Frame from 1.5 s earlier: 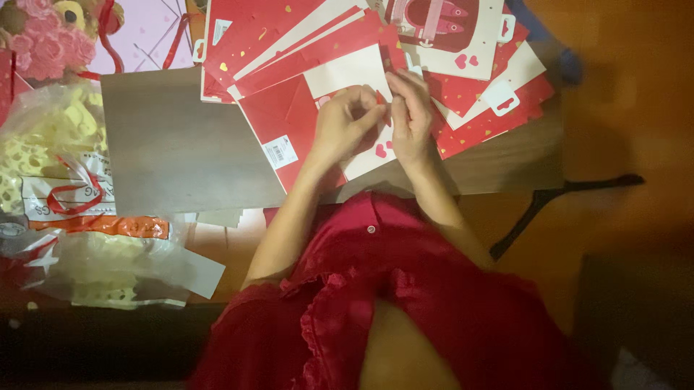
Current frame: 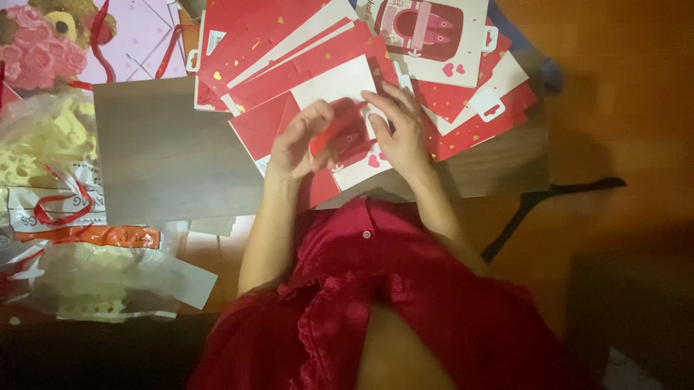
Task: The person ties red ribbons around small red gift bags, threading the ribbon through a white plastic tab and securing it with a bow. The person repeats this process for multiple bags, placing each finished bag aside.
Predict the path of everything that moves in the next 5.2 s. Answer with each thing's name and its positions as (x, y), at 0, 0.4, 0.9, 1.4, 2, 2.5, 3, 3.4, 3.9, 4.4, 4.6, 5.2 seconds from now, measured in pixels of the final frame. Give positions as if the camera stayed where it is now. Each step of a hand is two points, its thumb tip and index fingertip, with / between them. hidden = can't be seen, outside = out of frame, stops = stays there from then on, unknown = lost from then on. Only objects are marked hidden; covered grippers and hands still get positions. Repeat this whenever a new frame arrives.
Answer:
white 'Packed with Love' gift bag: (312, 128) (303, 133) (301, 135) (296, 125) (296, 126) (298, 128) (300, 129) stops
red ribbon: (329, 132) (340, 107) (318, 108) (312, 93) (319, 107) (322, 112) (323, 112) (325, 112) (328, 114) (333, 116) (333, 118) (334, 139)
left hand: (297, 122)/(327, 118) (354, 114)/(345, 89) (336, 101)/(335, 104) (332, 89)/(327, 94) (337, 103)/(328, 105) (340, 101)/(330, 107) (337, 99)/(326, 106) (339, 99)/(329, 106) (337, 102)/(335, 98) (346, 102)/(345, 96) (345, 104)/(344, 101) (356, 137)/(355, 123)
right hand: (374, 115)/(368, 91) (377, 115)/(375, 92) (360, 112)/(356, 91) (348, 95)/(347, 92) (353, 100)/(350, 89) (360, 98)/(357, 93) (357, 97)/(357, 90) (356, 100)/(354, 92) (354, 94)/(355, 93) (354, 99)/(361, 91) (358, 98)/(360, 91) (377, 125)/(377, 109)

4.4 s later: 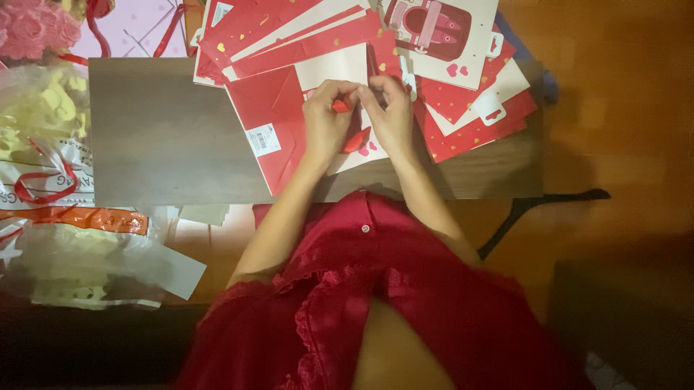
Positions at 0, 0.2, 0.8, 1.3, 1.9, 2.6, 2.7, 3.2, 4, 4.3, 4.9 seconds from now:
white 'Packed with Love' gift bag: (307, 118) (306, 120) (308, 120) (308, 125) (308, 126) (310, 128) (310, 128) (311, 129) (311, 130) (314, 102) (341, 78)
red ribbon: (339, 106) (339, 108) (340, 129) (355, 139) (352, 145) (349, 148) (349, 148) (347, 145) (314, 125) (270, 122) (327, 124)
left hand: (354, 92)/(354, 86) (353, 94)/(352, 91) (363, 128)/(364, 113) (371, 139)/(366, 132) (365, 144)/(359, 138) (364, 150)/(358, 141) (363, 150)/(356, 142) (358, 148)/(351, 137) (338, 123)/(342, 123) (293, 112)/(314, 105) (351, 122)/(354, 99)
right hand: (362, 90)/(369, 82) (365, 90)/(368, 83) (384, 119)/(384, 102) (386, 127)/(381, 119) (381, 142)/(378, 136) (378, 139)/(378, 135) (378, 141)/(377, 138) (371, 139)/(374, 141) (378, 133)/(381, 126) (404, 135)/(404, 130) (408, 115)/(406, 95)

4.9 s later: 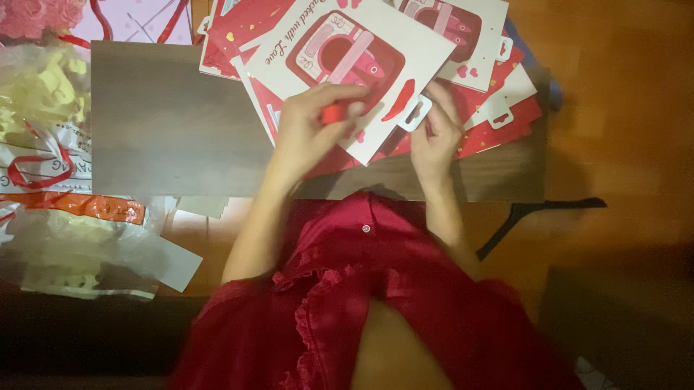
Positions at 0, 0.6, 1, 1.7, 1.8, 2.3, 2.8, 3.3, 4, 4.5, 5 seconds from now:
white 'Packed with Love' gift bag: (349, 67) (323, 55) (320, 116) (308, 112) stops
red ribbon: (334, 113) (362, 106) (364, 147) (350, 47) (352, 52) (342, 63) (346, 62) (350, 63) (348, 62) (351, 65) (363, 93)
red ribbon: (399, 100) (399, 100) (389, 129) (372, 105) (370, 102) (362, 91) (356, 97) (356, 97) (357, 97) (357, 101) (375, 134)
left hand: (360, 111)/(364, 87) (381, 111)/(373, 102) (378, 162)/(378, 163) (383, 104)/(355, 49) (386, 105)/(378, 68) (365, 98)/(362, 90) (365, 102)/(359, 92) (367, 102)/(366, 88) (367, 102)/(364, 89) (366, 104)/(365, 94) (370, 145)/(373, 126)
right hand: (417, 109)/(416, 88) (395, 109)/(395, 99) (407, 100)/(402, 96) (396, 109)/(397, 98) (394, 109)/(395, 99) (395, 102)/(388, 98) (375, 97)/(372, 90) (379, 92)/(379, 88) (384, 94)/(383, 92) (379, 103)/(374, 94) (382, 97)/(377, 90)

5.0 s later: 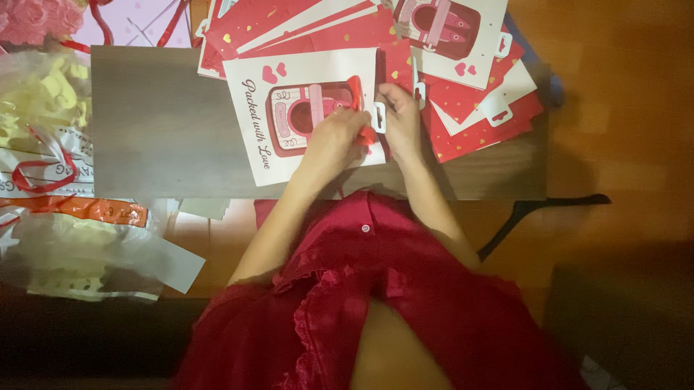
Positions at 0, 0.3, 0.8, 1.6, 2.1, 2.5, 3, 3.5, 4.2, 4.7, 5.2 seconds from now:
white 'Packed with Love' gift bag: (304, 115) (292, 95) (292, 93) (294, 94) (293, 94) (294, 95) (294, 95) (295, 95) (328, 91) (328, 33) (243, 24)
red ribbon: (356, 93) (340, 68) (337, 68) (340, 70) (341, 72) (342, 74) (338, 73) (342, 73) (308, 66) (313, 75) (378, 134)
red ribbon: (367, 134) (352, 110) (348, 112) (347, 114) (348, 115) (347, 116) (344, 115) (346, 116) (286, 108) (300, 117) (349, 145)
left hand: (364, 145)/(366, 126) (353, 121)/(357, 101) (352, 119)/(355, 109) (356, 115)/(357, 110) (357, 118)/(357, 114) (357, 120)/(358, 115) (355, 120)/(355, 110) (356, 121)/(360, 112) (316, 101)/(315, 97) (313, 111)/(326, 104) (311, 173)/(312, 151)
right hand: (376, 97)/(371, 89) (382, 97)/(376, 88) (373, 114)/(366, 104) (368, 117)/(364, 95) (371, 119)/(369, 101) (375, 116)/(369, 107) (372, 116)/(368, 105) (373, 112)/(366, 102) (400, 109)/(394, 97) (402, 72)/(399, 57) (303, 19)/(295, 3)

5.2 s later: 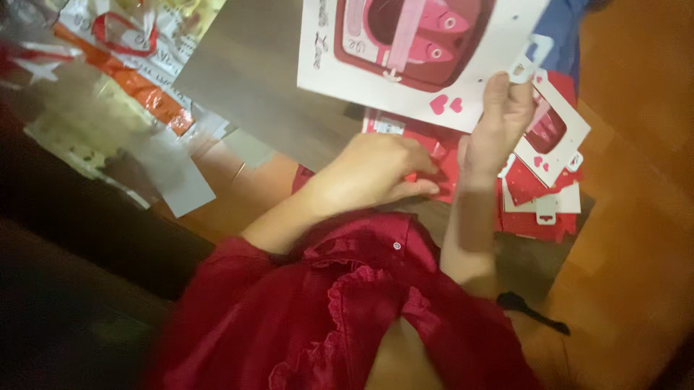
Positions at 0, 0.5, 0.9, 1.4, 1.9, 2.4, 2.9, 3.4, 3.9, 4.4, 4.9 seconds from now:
white 'Packed with Love' gift bag: (412, 38) (277, 69) (278, 79) (267, 87) (252, 90) stops
red ribbon: (425, 179) (437, 126) (437, 126) (437, 126) (437, 126) (437, 126) (437, 126) (448, 154) (453, 170) (464, 175) (468, 128)
red ribbon: (412, 177) (432, 128) (432, 128) (432, 128) (432, 128) (444, 139) (457, 150) (470, 161) (475, 175) (486, 178) (489, 133)
left hand: (429, 192)/(433, 174) (298, 63)/(255, 2) (289, 73)/(251, 27) (310, 83)/(283, 44) (387, 105)/(386, 65) (455, 154)/(465, 132) (471, 169)/(487, 151) (480, 184)/(498, 167) (471, 180)/(493, 147) (471, 179)/(490, 159) (491, 144)/(501, 109)
right hand: (501, 75)/(498, 59) (331, 56)/(324, 56) (303, 27)/(302, 16) (308, 54)/(300, 36) (377, 86)/(377, 61) (466, 152)/(477, 133) (472, 182)/(515, 165) (496, 183)/(501, 177) (494, 182)/(512, 177) (522, 190)/(528, 180) (525, 137)/(515, 127)

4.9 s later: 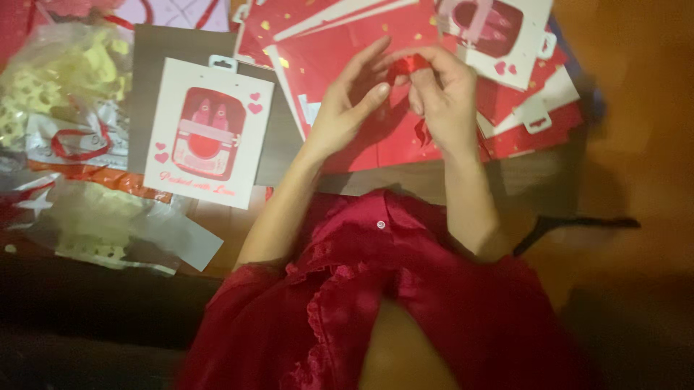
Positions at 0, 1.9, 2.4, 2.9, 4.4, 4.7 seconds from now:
red ribbon: (410, 67) outside hidden hidden hidden hidden
red ribbon: (410, 69) outside hidden hidden hidden hidden
red ribbon: (444, 93) (444, 93) (444, 93) (444, 93) (432, 111) (381, 80)
right hand: (418, 65)/(401, 58) outside unknown

